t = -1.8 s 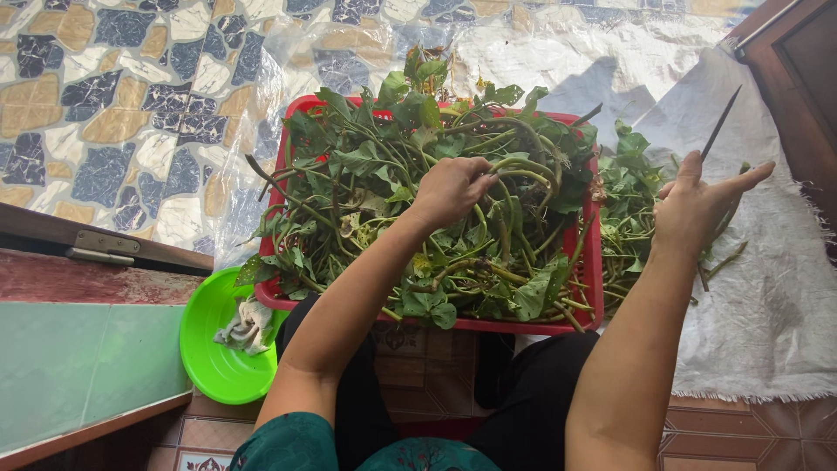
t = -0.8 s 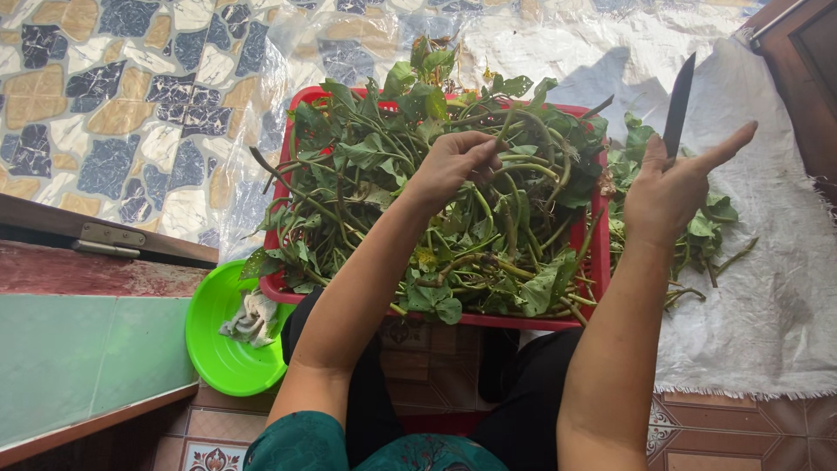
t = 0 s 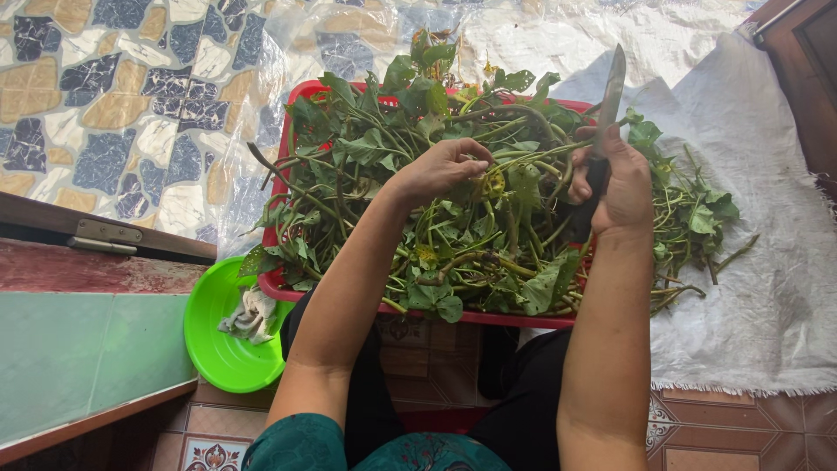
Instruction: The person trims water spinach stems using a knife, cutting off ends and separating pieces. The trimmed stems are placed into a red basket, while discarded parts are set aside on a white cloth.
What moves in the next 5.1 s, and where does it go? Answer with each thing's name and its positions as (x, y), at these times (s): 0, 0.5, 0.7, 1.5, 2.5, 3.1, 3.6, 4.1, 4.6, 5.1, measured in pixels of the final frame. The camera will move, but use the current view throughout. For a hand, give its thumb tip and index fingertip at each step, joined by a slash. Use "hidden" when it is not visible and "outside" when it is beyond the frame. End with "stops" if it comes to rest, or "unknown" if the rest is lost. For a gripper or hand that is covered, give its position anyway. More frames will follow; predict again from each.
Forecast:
black-handled knife: (602, 141) (620, 143) (638, 144) (619, 146) (656, 148) (635, 143) (621, 145) (609, 147) (599, 148) (556, 167)
thin leafy green stem: (536, 156) (547, 151) (557, 147) (553, 156) hidden hidden hidden hidden hidden hidden
curved brown vine stem: hidden hidden hidden hidden (523, 112) (530, 79) (509, 112) (523, 122) (506, 230) (506, 230)
left hand: (485, 164)/(491, 162) (481, 160)/(485, 168) (479, 159)/(481, 165) (488, 174)/(488, 167) (525, 125)/(537, 80) (505, 58)/(498, 54) (475, 101)/(473, 94) (480, 134)/(489, 95) (512, 211)/(505, 207) (507, 164)/(503, 155)
right hand: (619, 126)/(585, 135) (646, 123)/(605, 135) (666, 126)/(622, 133) (646, 128)/(603, 140) (683, 140)/(653, 128) (631, 132)/(613, 127) (502, 158)/(503, 148) (511, 171)/(512, 158) (583, 161)/(583, 159) (552, 149)/(553, 134)

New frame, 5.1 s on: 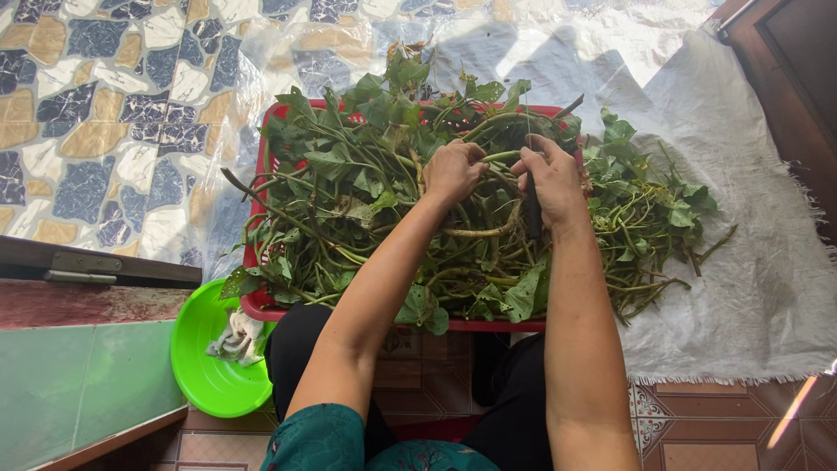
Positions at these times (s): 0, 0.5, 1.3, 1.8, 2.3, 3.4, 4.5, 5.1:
black-handled knife: (530, 167) (584, 127) (565, 132) (571, 127) (508, 151) (593, 150) (603, 133) (612, 134)
curved brown vine stem: (481, 233) (481, 233) (481, 233) (481, 233) hidden (482, 168) (485, 184) (485, 184)
thick branching green vine: (500, 157) (518, 7) (539, 122) (533, 106) (514, 155) hidden hidden hidden
forked green stem with broad leaves: hidden hidden hidden hidden hidden (520, 121) (534, 131) (528, 77)
left hand: (484, 167)/(480, 158) (503, 35)/(498, 39) (481, 156)/(481, 147) (488, 157)/(486, 151) (487, 171)/(489, 158) (432, 136)/(433, 113) (483, 73)/(481, 64) (514, 88)/(511, 82)
right hand: (524, 151)/(525, 135) (596, 128)/(577, 109) (565, 144)/(590, 128) (563, 134)/(599, 129) (509, 168)/(544, 111) (613, 127)/(590, 139) (601, 126)/(597, 142) (607, 142)/(640, 96)

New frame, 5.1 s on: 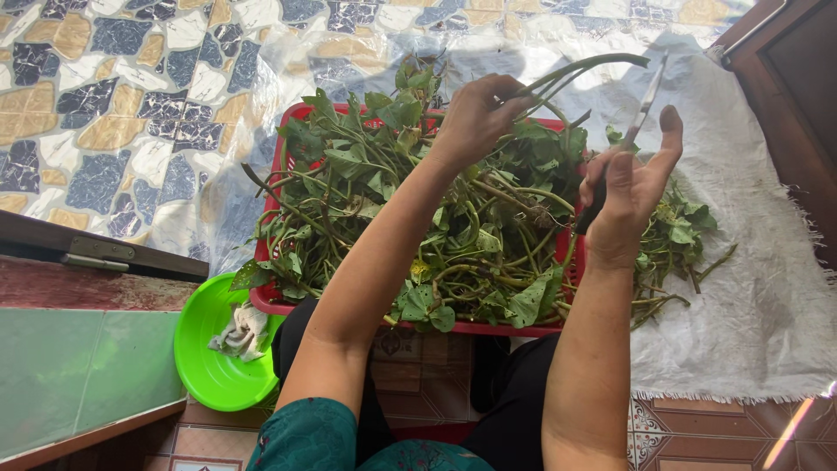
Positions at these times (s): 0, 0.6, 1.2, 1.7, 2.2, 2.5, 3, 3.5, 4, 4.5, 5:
black-handled knife: (624, 145) (552, 161) (551, 141) (558, 141) (655, 138) (504, 174) (533, 211) (558, 176) (585, 139) (684, 154) (538, 165)
forked green stem with broad leaves: (543, 89) (499, 144) (510, 155) (500, 156) (503, 161) (494, 175) (486, 164) (486, 148) (484, 149) hidden hidden
left hand: (530, 99)/(526, 93) (487, 154)/(497, 158) (499, 167)/(510, 176) (486, 159)/(497, 166) (495, 174)/(494, 177) (494, 187)/(490, 158) (489, 173)/(484, 144) (488, 162)/(483, 160) (482, 164)/(488, 155) (439, 237)/(416, 211) (450, 134)/(441, 134)
right hand: (619, 151)/(651, 111) (553, 148)/(542, 138) (538, 154)/(561, 119) (559, 150)/(550, 142) (636, 151)/(722, 129) (513, 186)/(523, 167) (522, 172)/(514, 181) (517, 168)/(517, 165) (581, 154)/(613, 122) (668, 150)/(732, 147) (508, 170)/(508, 158)

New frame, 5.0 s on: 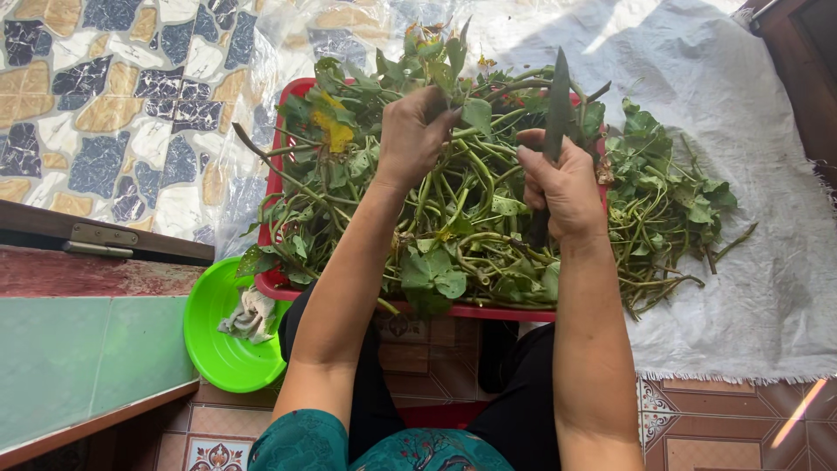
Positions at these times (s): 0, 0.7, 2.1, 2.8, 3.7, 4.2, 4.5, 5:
black-handled knife: (552, 147) (636, 133) (618, 132) (528, 155) (678, 131) (538, 152) (544, 154) (575, 168)
long thick vine with leafy tip: (458, 111) (561, 160) (491, 107) (505, 140) (527, 188) hidden hidden hidden
curved pale green vine: hidden hidden hidden hidden hidden (491, 216) (495, 218) (518, 228)
left hand: (458, 113)/(449, 114) (523, 181)/(518, 155) (399, 81)/(414, 88) (478, 164)/(483, 156) (539, 199)/(536, 185) (469, 140)/(473, 131) (451, 145)/(432, 135) (481, 125)/(475, 112)
right hand: (520, 152)/(520, 139) (603, 114)/(598, 119) (648, 114)/(590, 120) (528, 153)/(554, 106) (656, 120)/(736, 106) (520, 176)/(543, 155) (531, 180)/(552, 158) (558, 192)/(581, 164)

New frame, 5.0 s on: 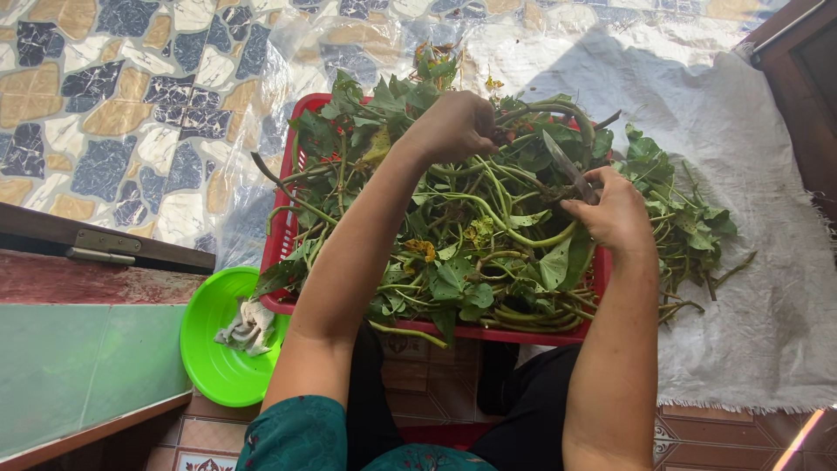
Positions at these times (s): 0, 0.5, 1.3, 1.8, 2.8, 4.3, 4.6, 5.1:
black-handled knife: (581, 183) (644, 152) (521, 167) (560, 176) (639, 194) (617, 169) (648, 168) (538, 156)
curved pale green vine: (523, 239) (544, 201) (530, 156) (515, 163) (474, 165) hidden hidden hidden
thick green stalk with side shoots: hidden hidden hidden hidden hidden (539, 168) (542, 127) (523, 146)
left hand: (491, 138)/(485, 125) (501, 203)/(512, 167) (504, 162)/(509, 165) (514, 170)/(523, 179) (465, 177)/(456, 158) (491, 162)/(486, 108) (502, 134)/(491, 105) (509, 145)/(499, 134)
right hand: (563, 206)/(586, 179) (609, 163)/(621, 152) (517, 178)/(551, 155) (610, 161)/(643, 140) (666, 147)/(707, 149) (660, 147)/(606, 154) (674, 147)/(644, 145) (539, 168)/(575, 148)

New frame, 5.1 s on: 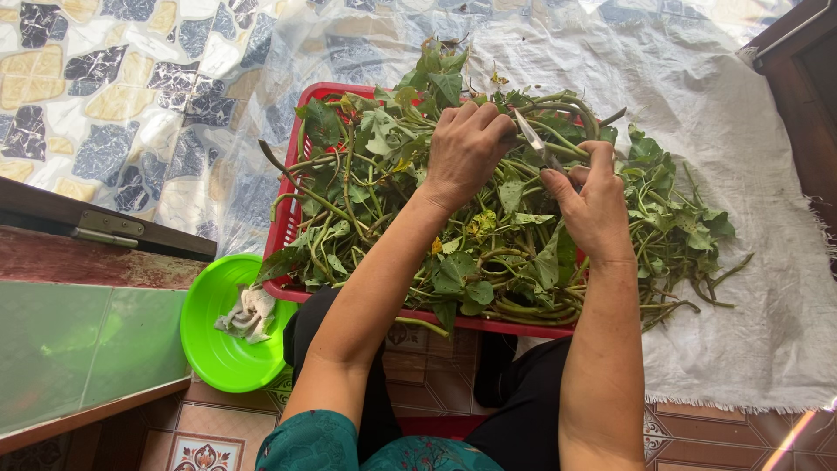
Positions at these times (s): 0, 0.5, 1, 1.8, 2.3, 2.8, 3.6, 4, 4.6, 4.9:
black-handled knife: (544, 154) (633, 146) (579, 171) (598, 161) (611, 161) (627, 162) (530, 167) (541, 143) (538, 165) (546, 151)
thick green stalk with side shoots: (530, 144) (515, 148) (526, 169) hidden hidden hidden hidden hidden hidden hidden
brownish stem with roots: hidden hidden hidden hidden (515, 170) (573, 155) (518, 132) (515, 139) (516, 134) (523, 151)
left hand: (516, 143)/(506, 132) (514, 163)/(518, 159) (479, 195)/(487, 173) (493, 182)/(481, 180) (515, 161)/(518, 174) (507, 170)/(502, 148) (500, 138)/(496, 127) (499, 139)/(494, 161) (489, 151)/(488, 146) (502, 159)/(502, 154)
right hand: (546, 167)/(582, 147) (625, 158)/(663, 136) (582, 156)/(563, 149) (592, 153)/(586, 143) (503, 201)/(523, 165) (595, 171)/(615, 125) (524, 174)/(575, 131) (534, 160)/(552, 130) (536, 172)/(567, 145) (542, 167)/(545, 139)

